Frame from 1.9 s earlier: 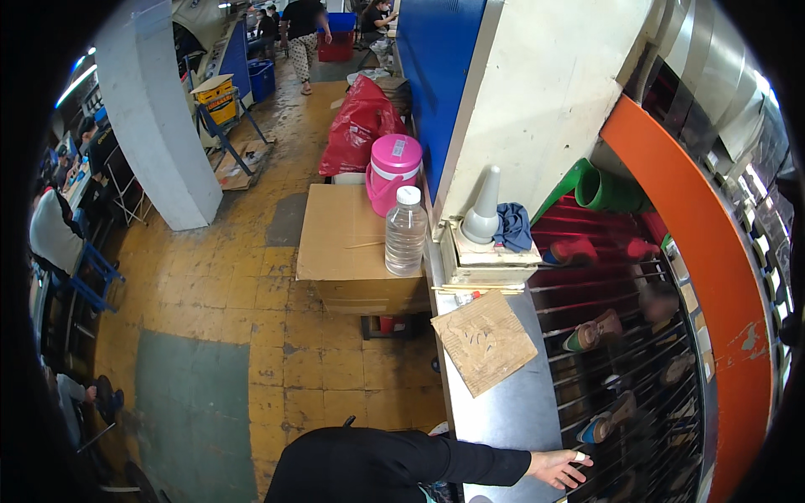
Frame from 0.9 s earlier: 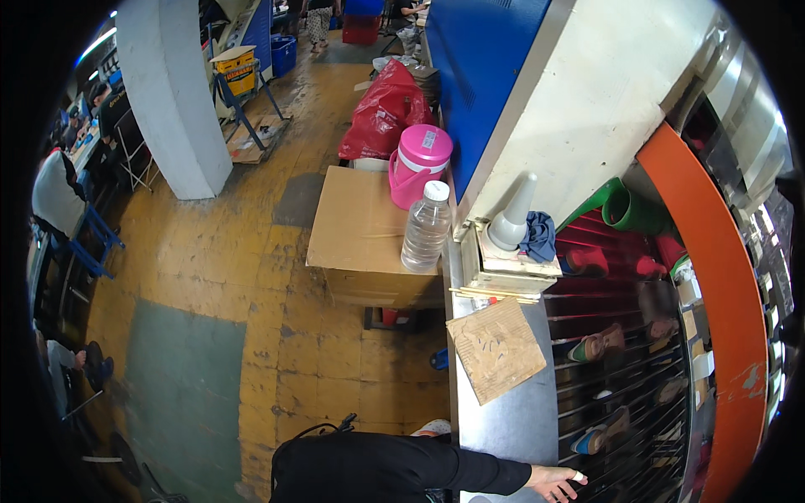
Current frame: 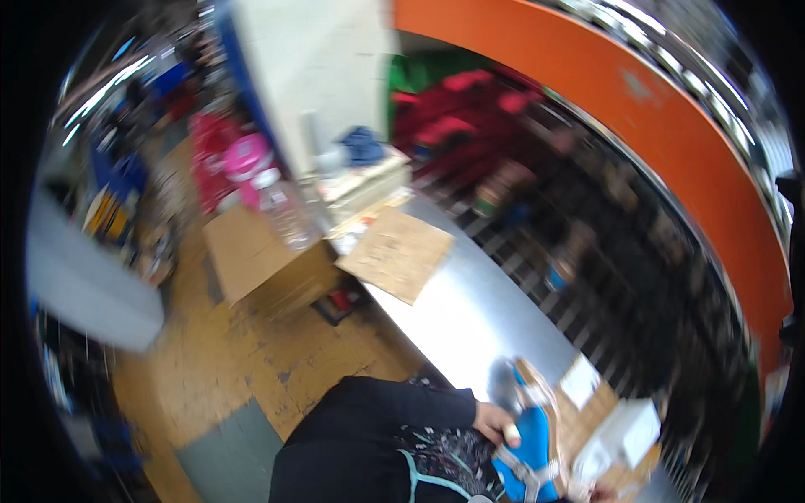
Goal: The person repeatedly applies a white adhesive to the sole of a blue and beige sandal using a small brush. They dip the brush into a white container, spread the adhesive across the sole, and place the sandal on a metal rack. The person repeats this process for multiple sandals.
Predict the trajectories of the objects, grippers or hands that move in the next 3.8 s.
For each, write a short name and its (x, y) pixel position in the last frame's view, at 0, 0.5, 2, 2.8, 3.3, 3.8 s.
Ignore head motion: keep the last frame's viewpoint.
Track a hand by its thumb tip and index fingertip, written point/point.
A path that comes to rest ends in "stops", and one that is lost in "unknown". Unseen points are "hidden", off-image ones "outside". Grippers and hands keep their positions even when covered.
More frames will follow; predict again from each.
blue and beige sandal: (528, 440) (552, 394) (547, 425) (555, 421) (569, 414) (568, 417)
small white glue brush: hidden (587, 484) (602, 428) (598, 431) (585, 448) (608, 429)
left hand: (510, 444)/(532, 444) (490, 419)/(574, 335) (543, 413)/(561, 394) (557, 417)/(568, 409) (569, 410)/(579, 403) (567, 412)/(580, 408)
right hand: (600, 481)/(606, 480) (582, 495)/(585, 494) (596, 438)/(609, 430) (597, 441)/(611, 431) (588, 453)/(598, 444) (600, 441)/(619, 435)

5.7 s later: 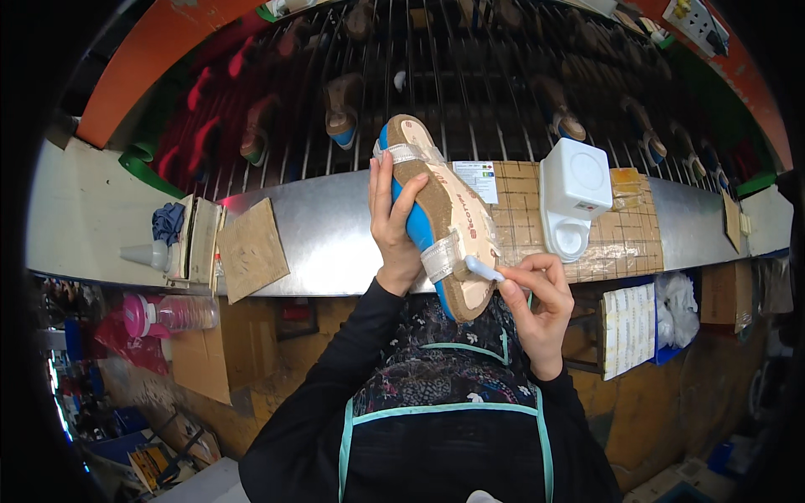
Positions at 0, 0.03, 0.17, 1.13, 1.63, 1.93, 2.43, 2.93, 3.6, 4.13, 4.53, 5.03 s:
blue and beige sandal: (439, 218) (439, 217) (438, 217) (433, 190) (446, 183) (464, 180) (454, 196) (446, 212) (454, 227) (449, 226) (398, 228) (404, 233)
small white glue brush: (493, 273) (493, 271) (492, 258) (508, 251) (524, 263) (509, 251) (503, 280) (483, 289) (500, 287) (508, 298) (592, 251) (581, 255)
left hand: (447, 207)/(427, 175) (448, 207)/(427, 176) (448, 206)/(428, 174) (439, 180)/(423, 151) (452, 171)/(413, 133) (458, 163)/(434, 128) (472, 184)/(446, 138) (455, 198)/(457, 149) (472, 223)/(471, 167) (468, 221)/(464, 160) (306, 227)/(375, 168) (360, 205)/(421, 200)
right hand: (502, 283)/(502, 266) (501, 281)/(502, 265) (501, 267)/(502, 250) (516, 264)/(521, 247) (522, 274)/(534, 260) (514, 266)/(524, 251) (516, 280)/(519, 269) (498, 290)/(495, 283) (502, 292)/(512, 279) (512, 300)/(527, 280) (596, 260)/(600, 259) (592, 257)/(592, 257)

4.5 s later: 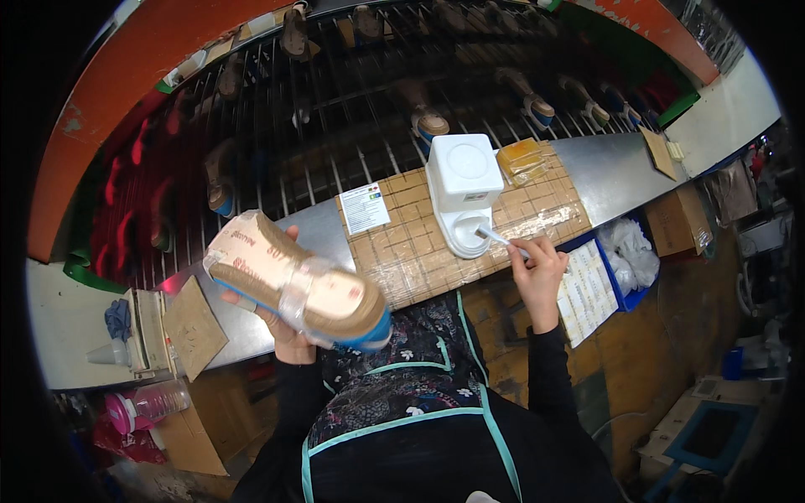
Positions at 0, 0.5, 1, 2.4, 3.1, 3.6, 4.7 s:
blue and beige sandal: (297, 282) (309, 283) (366, 268) (363, 280) (367, 276) (360, 283) (348, 252)
small white glue brush: (502, 240) (494, 247) (418, 258) (401, 238) (405, 223) (379, 236) (390, 272)
left hand: (218, 304)/(262, 232) (262, 269)/(317, 246) (334, 291)/(363, 247) (362, 320)/(349, 254) (324, 278)/(370, 249) (329, 275)/(362, 249) (301, 230)/(351, 224)
right hand: (509, 248)/(513, 246) (506, 245)/(506, 245) (427, 266)/(425, 250) (411, 251)/(412, 230) (417, 231)/(417, 214) (394, 248)/(392, 231) (401, 280)/(398, 263)

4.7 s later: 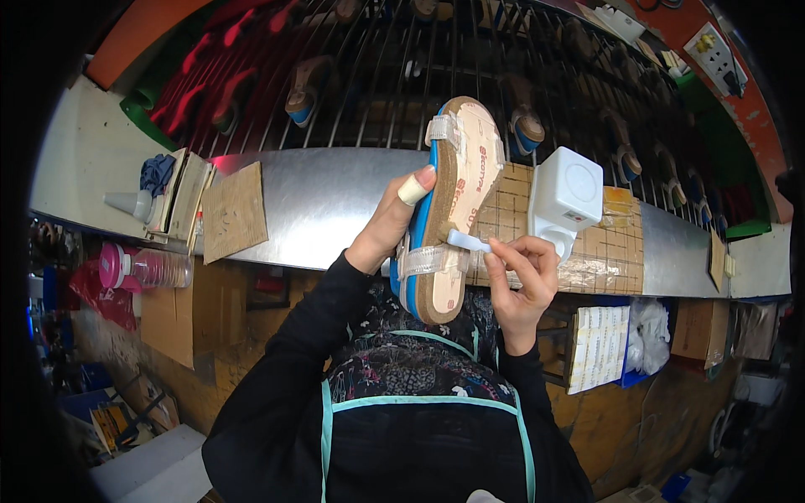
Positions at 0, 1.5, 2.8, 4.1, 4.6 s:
blue and beige sandal: (450, 207) (388, 171) (447, 191) (427, 187) (417, 195)
small white glue brush: (479, 245) (431, 274) (441, 307) (461, 221) (450, 209)
left hand: (423, 165)/(458, 184) (344, 154)/(388, 148) (403, 132)/(467, 139) (382, 165)/(431, 158) (377, 162)/(423, 170)
right hand: (484, 257)/(493, 241) (438, 283)/(442, 264) (460, 308)/(454, 295) (469, 234)/(478, 214) (462, 223)/(465, 207)

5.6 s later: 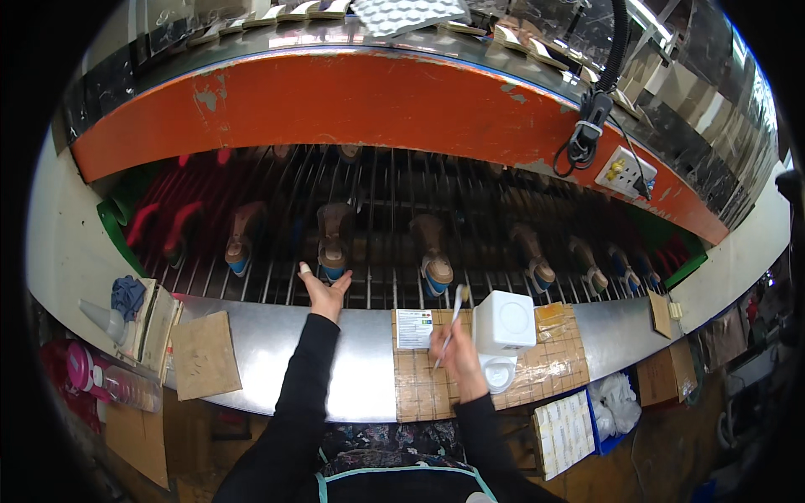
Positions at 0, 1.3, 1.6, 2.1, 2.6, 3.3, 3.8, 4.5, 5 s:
blue and beige sandal: (431, 254) (429, 255) (426, 274) (404, 400) (426, 428) (356, 381) (348, 381) (419, 387) (415, 398)
small white glue brush: (450, 324) (448, 244) (467, 237) (450, 337) (499, 367) (515, 378) (515, 386) (468, 379) (471, 340)
left hand: (300, 263)/(311, 274) (358, 275)/(361, 266) (386, 278)/(395, 275) (394, 426)/(413, 383) (400, 456)/(434, 410) (370, 441)/(351, 364) (295, 366)/(355, 344) (401, 372)/(387, 328) (419, 394)/(406, 385)
right hand: (456, 320)/(442, 334) (424, 265)/(447, 256) (443, 262)/(467, 258) (434, 370)/(447, 366) (482, 383)/(476, 383) (521, 388)/(525, 386) (525, 386)/(522, 392) (473, 389)/(481, 375) (477, 353)/(486, 341)

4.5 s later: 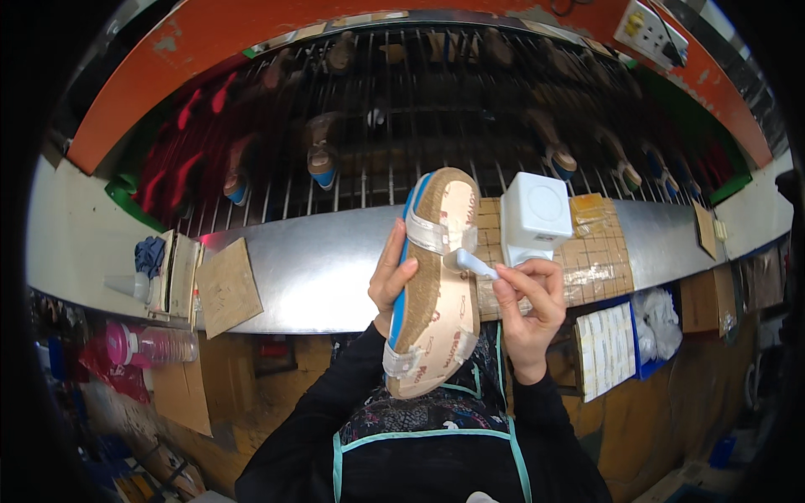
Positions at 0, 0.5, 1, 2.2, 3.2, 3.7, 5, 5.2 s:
blue and beige sandal: (434, 283) (423, 290) (420, 288) (427, 281) (432, 254) (433, 248) (409, 246) (408, 243)
small white glue brush: (484, 269) (483, 220) (477, 245) (484, 257) (477, 300) (470, 320) (468, 307) (474, 315)
left hand: (417, 268)/(398, 221) (432, 290)/(411, 278) (426, 284)/(412, 272) (435, 276)/(416, 263) (442, 242)/(422, 220) (445, 234)/(419, 202) (415, 234)/(397, 204) (420, 232)/(398, 201)
right hand: (492, 281)/(498, 264) (493, 236)/(500, 219) (493, 255)/(495, 236) (502, 271)/(508, 256) (491, 303)/(494, 291) (481, 318)/(486, 312) (479, 311)/(480, 297) (482, 321)/(483, 308)

